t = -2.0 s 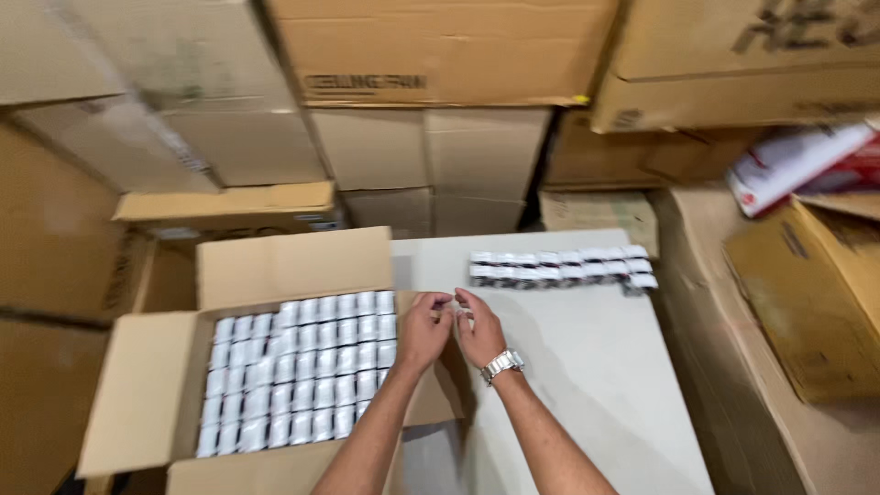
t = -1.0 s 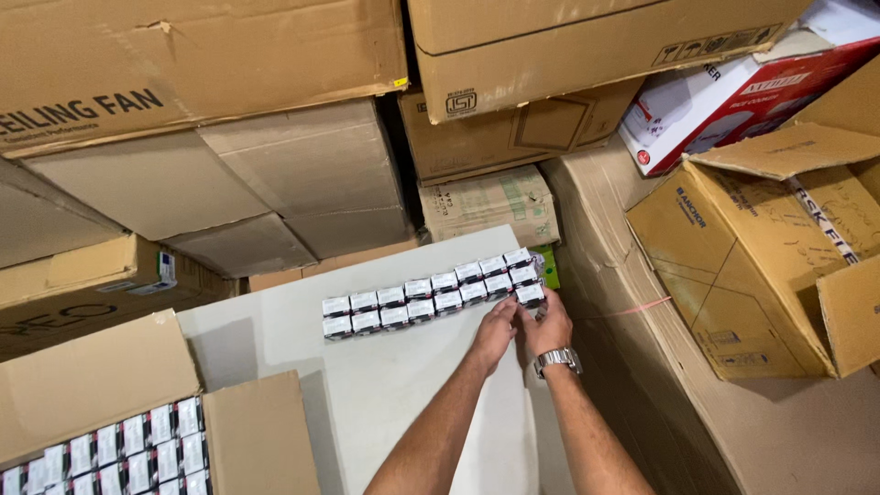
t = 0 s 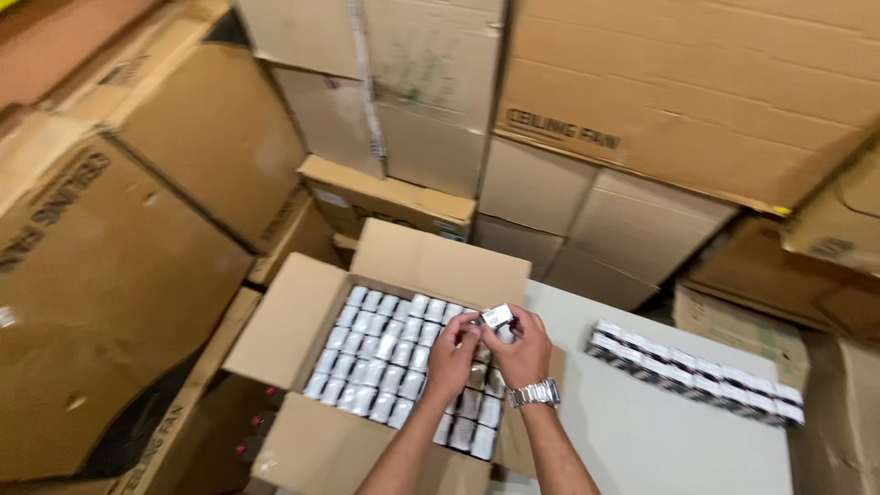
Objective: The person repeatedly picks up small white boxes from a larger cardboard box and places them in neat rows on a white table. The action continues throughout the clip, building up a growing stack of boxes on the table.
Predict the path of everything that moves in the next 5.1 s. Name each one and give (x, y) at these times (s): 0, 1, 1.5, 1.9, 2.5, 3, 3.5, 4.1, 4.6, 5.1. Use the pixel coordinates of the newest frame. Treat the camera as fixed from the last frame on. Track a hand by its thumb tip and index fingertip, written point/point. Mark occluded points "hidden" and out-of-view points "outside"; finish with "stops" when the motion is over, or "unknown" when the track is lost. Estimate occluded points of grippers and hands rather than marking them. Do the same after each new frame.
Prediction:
small white and black box: (496, 316) (398, 321) stops
small white and black box: (601, 344) (601, 344) (601, 344) (601, 344) (607, 351) (587, 335) (432, 286) (405, 290) (410, 303) (410, 304)
left hand: (477, 332)/(479, 316) (391, 321)/(390, 330) (432, 313)/(431, 306) (581, 359)/(584, 349) (610, 348)/(598, 333) (579, 338)/(574, 329) (420, 291)/(421, 291) (395, 288)/(399, 297) (400, 302)/(402, 310) (494, 304)/(492, 292)
right hand: (482, 329)/(507, 308) (392, 333)/(399, 314) (444, 338)/(452, 313) (574, 362)/(587, 341) (598, 361)/(610, 346) (592, 343)/(596, 325) (435, 290)/(431, 271) (413, 285)/(409, 278) (418, 305)/(414, 298) (533, 331)/(536, 316)

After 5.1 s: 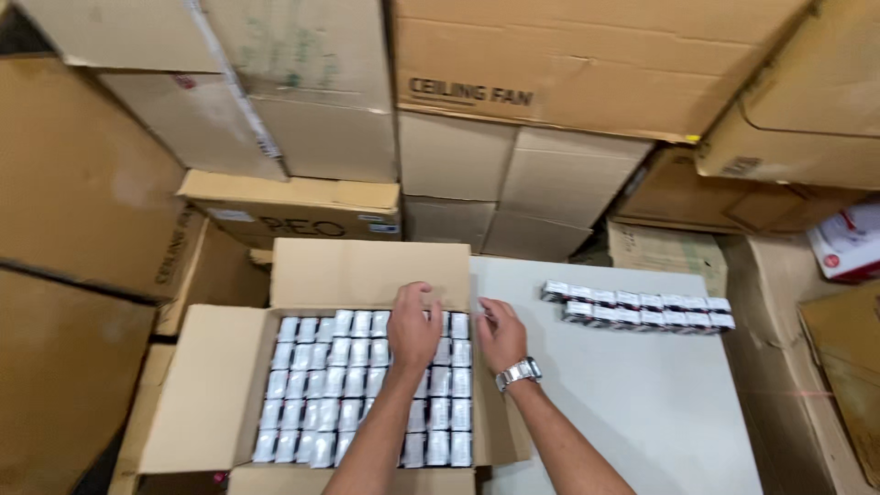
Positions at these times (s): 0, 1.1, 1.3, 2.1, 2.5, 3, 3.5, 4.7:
small white and black box: (579, 309) (570, 333) (546, 331) (290, 424) (296, 443) (305, 447) (314, 451) (314, 451)
small white and black box: (604, 313) (604, 313) (604, 313) (604, 313) (604, 313) (604, 313) (604, 313) (563, 317)
left hand: (433, 302)/(428, 290) (562, 336)/(557, 325) (540, 337)/(535, 323) (286, 427)/(293, 439) (287, 445)/(283, 448) (335, 382)/(331, 378) (547, 338)/(552, 331) (550, 324)/(543, 313)
right hand: (481, 316)/(479, 299) (577, 340)/(577, 321) (555, 340)/(555, 321) (296, 411)/(286, 393) (306, 433)/(296, 424) (339, 383)/(330, 368) (551, 343)/(551, 323) (560, 322)/(562, 310)

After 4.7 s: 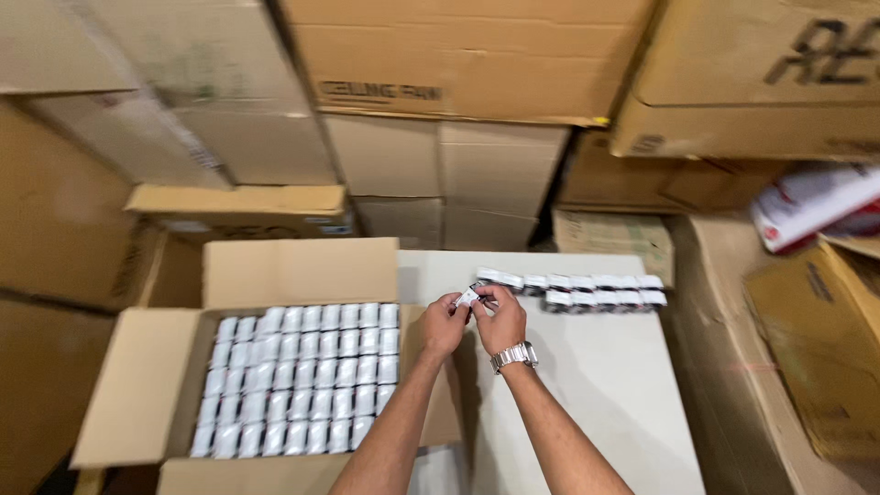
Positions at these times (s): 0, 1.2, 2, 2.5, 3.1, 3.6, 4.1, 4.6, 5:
small white and black box: (467, 297) (212, 409) (241, 415) stops
small white and black box: (557, 298) (557, 298) (557, 298) (557, 301) (545, 298) (427, 291) (246, 341) (248, 374) (250, 377)
left hand: (468, 306)/(465, 297) (218, 403)/(226, 420) (458, 308)/(456, 303) (545, 308)/(550, 290) (534, 302)/(537, 290) (417, 296)/(416, 286) (234, 348)/(241, 347) (238, 377)/(245, 388) (222, 365)/(230, 371)
right hand: (474, 303)/(476, 292) (240, 390)/(242, 389) (464, 309)/(471, 293) (557, 312)/(569, 299) (548, 304)/(559, 293) (431, 298)/(438, 280) (255, 338)/(252, 321) (257, 361)/(255, 359) (279, 345)/(271, 339)

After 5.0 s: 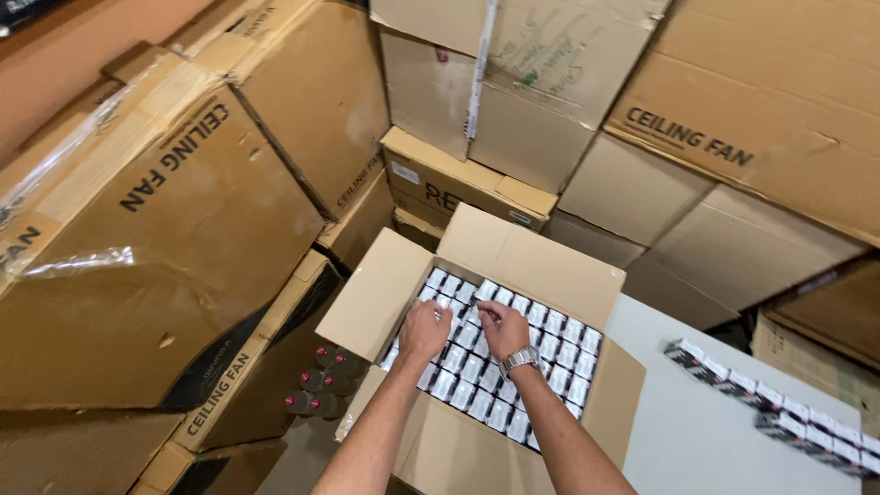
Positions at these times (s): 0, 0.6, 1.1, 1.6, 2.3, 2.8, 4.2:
small white and black box: (788, 425) (788, 425) (793, 433) (788, 433) (529, 307) (452, 298) (478, 314)
left hand: (448, 310)/(443, 316) (682, 370)/(681, 366) (784, 436)/(783, 417) (779, 428)/(779, 412) (515, 310)/(511, 299) (446, 295)/(449, 307) (675, 353)/(671, 344)
right hand: (482, 314)/(475, 305) (680, 372)/(681, 356) (788, 446)/(808, 445) (778, 442)/(791, 442) (533, 308)/(539, 289) (458, 290)/(457, 284) (680, 361)/(686, 342)

